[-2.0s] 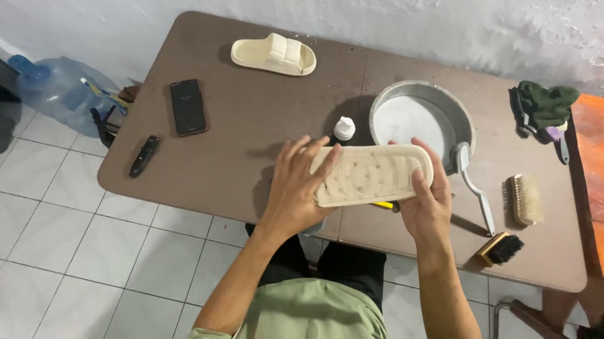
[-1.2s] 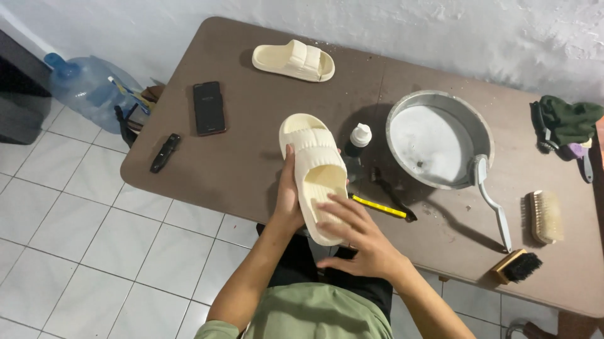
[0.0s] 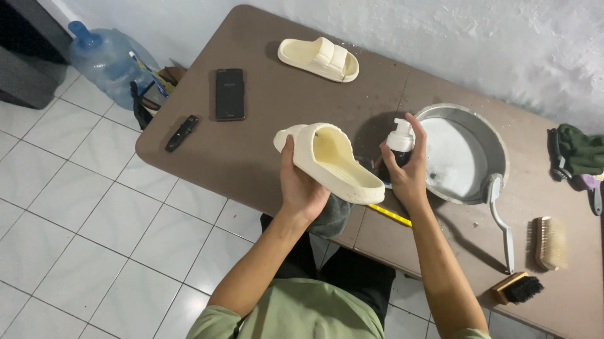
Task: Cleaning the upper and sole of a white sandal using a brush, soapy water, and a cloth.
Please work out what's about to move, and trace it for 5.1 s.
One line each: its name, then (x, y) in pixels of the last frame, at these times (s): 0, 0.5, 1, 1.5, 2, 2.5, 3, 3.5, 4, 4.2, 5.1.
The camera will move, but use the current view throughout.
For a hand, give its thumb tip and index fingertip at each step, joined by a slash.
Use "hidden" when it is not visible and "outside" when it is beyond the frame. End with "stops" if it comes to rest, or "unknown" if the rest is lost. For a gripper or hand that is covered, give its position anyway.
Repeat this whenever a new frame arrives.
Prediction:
cream slide sandal: (328, 164) (330, 169) (328, 168) (337, 172) (343, 175) (348, 175) (351, 178) (350, 178) (332, 179) stops
dark foam bottle with white pump: (399, 144) (372, 136) stops
slim black brush: hidden hidden (399, 192) (446, 169) (467, 159) (416, 182) (416, 186) (422, 187) (418, 191) (401, 190) (416, 203)
gray cloth: (330, 217) (330, 217) (330, 217) (330, 217) (330, 217) (330, 217) (330, 217) (330, 217) (330, 217) (330, 217) (364, 179)
left hand: (287, 129)/(313, 132) (293, 132)/(315, 135) (304, 128)/(334, 132) (328, 133)/(338, 138) (336, 137)/(342, 144) (355, 146)/(342, 145) (363, 149)/(346, 145) (361, 154)/(347, 147) (327, 152)/(333, 149) (321, 143)/(334, 141) (337, 158)/(331, 149)
right hand: (383, 147)/(407, 116) (356, 138)/(385, 113) (398, 202)/(409, 200) (446, 179)/(453, 175) (470, 173)/(473, 163) (422, 195)/(419, 185) (418, 203)/(417, 189) (422, 206)/(421, 191) (419, 205)/(420, 197) (403, 203)/(412, 193) (340, 182)/(351, 166)

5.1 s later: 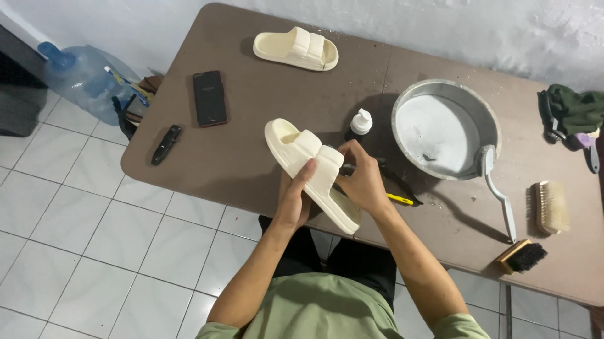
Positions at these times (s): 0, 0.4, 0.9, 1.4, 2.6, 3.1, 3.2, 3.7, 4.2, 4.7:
cream slide sandal: (312, 176) (302, 174) (286, 184) (298, 180) (322, 180) (364, 209) (363, 215) (355, 217) (362, 218) (353, 210)
slim black brush: (400, 185) (400, 185) (400, 185) (385, 171) (432, 163) (412, 207) (411, 212) (419, 213) (414, 215) (397, 214)
left hand: (318, 152)/(313, 142) (283, 141)/(301, 141) (236, 148)/(279, 141) (241, 147)/(283, 137) (343, 213)/(296, 134) (352, 252)/(368, 175) (352, 254)/(371, 183) (353, 244)/(369, 190) (362, 248)/(370, 191) (357, 235)/(361, 185)
right hand: (329, 174)/(337, 156) (353, 163)/(359, 150) (340, 167)/(346, 148) (387, 180)/(394, 166) (438, 184)/(442, 165) (416, 226)/(402, 216) (414, 227)/(404, 217) (398, 229)/(394, 224) (387, 233)/(397, 226) (375, 219)/(388, 219)

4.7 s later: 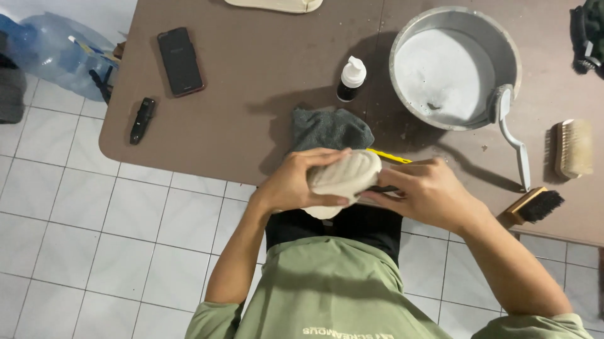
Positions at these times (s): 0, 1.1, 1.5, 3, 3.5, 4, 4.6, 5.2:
cream slide sandal: (342, 181) (299, 174) (313, 144) (271, 160) (277, 165) (281, 169) (293, 167) (305, 164)
slim black brush: (385, 189) (402, 176) (402, 176) (402, 176) (402, 176) (401, 157) (401, 145) (461, 103)
gray cloth: (329, 132) (335, 129) (355, 169) (345, 140) (348, 135) stops
left hand: (347, 208)/(350, 152) (329, 212)/(266, 129) (339, 177)/(293, 106) (211, 130)/(275, 105) (197, 126)/(256, 105) (212, 127)/(260, 117) (238, 110)/(287, 114) (258, 119)/(286, 122)
right hand: (366, 189)/(381, 187) (355, 133)/(359, 128) (322, 176)/(323, 149) (368, 147)/(370, 143) (367, 142)/(365, 135) (354, 114)/(355, 100) (412, 159)/(421, 153) (490, 118)/(484, 106)

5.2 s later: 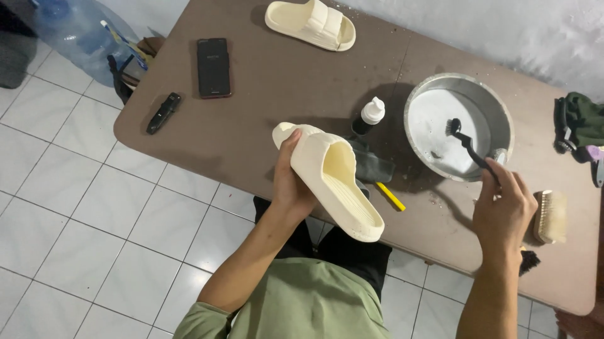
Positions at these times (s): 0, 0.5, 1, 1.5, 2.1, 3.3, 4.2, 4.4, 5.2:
cream slide sandal: (329, 180) (335, 181) (340, 182) (340, 190) (344, 192) (313, 175) (300, 169) (299, 169) (305, 172)
slim black brush: (474, 153) (461, 147) (397, 183) (366, 184) hidden (413, 181) (412, 189) stops
gray cloth: (370, 167) (370, 167) (370, 167) (370, 167) (370, 167) (370, 167) (367, 158) (378, 138) (346, 151)
left hand: (297, 131)/(318, 139) (303, 134)/(324, 143) (310, 133)/(328, 142) (327, 146)/(330, 151) (332, 142)/(335, 148) (274, 123)/(289, 128) (268, 118)/(281, 122) (265, 119)/(276, 123) (291, 139)/(295, 129)
right hand: (491, 172)/(487, 161) (476, 170)/(475, 155) (437, 214)/(432, 205) (367, 198)/(363, 191) (362, 182)/(364, 177) (415, 193)/(421, 188) (400, 128)/(403, 132) (410, 118)/(410, 122) (301, 169)/(301, 171)

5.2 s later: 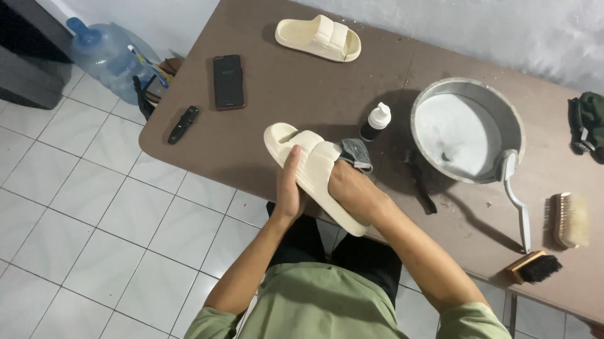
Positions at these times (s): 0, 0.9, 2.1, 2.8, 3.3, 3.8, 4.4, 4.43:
cream slide sandal: (315, 175) (269, 167) (302, 201) (318, 214) (321, 213) (309, 198) (326, 162) (326, 163)
gray cloth: (355, 155) (329, 163) (347, 180) (341, 176) (349, 186) (345, 160) (334, 175) (334, 175)
yellow toothbrush: hidden (361, 195) (392, 176) stops
left hand: (301, 143)/(305, 135) (195, 132)/(226, 124) (258, 135)/(293, 138) (309, 174)/(331, 177) (318, 185)/(331, 161) (254, 153)/(296, 125) (258, 137)/(301, 124) (259, 136)/(302, 125)
right hand: (311, 173)/(312, 176) (370, 208)/(374, 193) (347, 178)/(351, 164) (324, 153)/(325, 137) (338, 163)/(344, 149) (342, 161)/(347, 146) (377, 231)/(366, 200) (377, 231)/(366, 200)

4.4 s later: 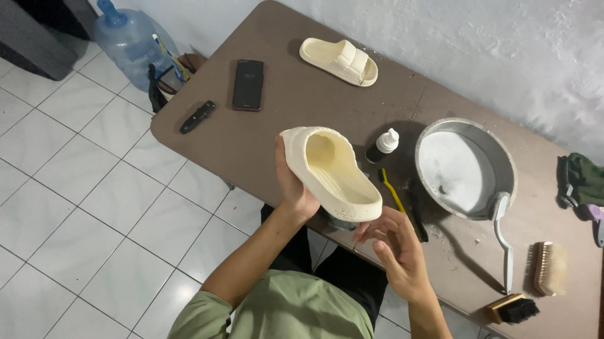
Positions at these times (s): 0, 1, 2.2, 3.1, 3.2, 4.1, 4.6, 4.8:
cream slide sandal: (331, 174) (360, 151) (320, 172) (318, 141) stops
cream slide sandal: (339, 62) (339, 62) (339, 62) (339, 62) (339, 62) (389, 210) (357, 237) (357, 229)
left hand: (278, 137)/(320, 133) (297, 134)/(307, 118) (299, 158)/(323, 148) (317, 97)/(313, 84) (337, 86)/(337, 74) (382, 264)/(405, 239) (375, 194)/(372, 204) (371, 194)/(368, 190)
right hand: (378, 242)/(370, 213) (409, 198)/(407, 188) (359, 230)/(363, 222) (368, 236)/(370, 224) (368, 240)/(371, 229) (441, 208)/(414, 192) (400, 201)/(388, 188) (394, 179)/(385, 172)

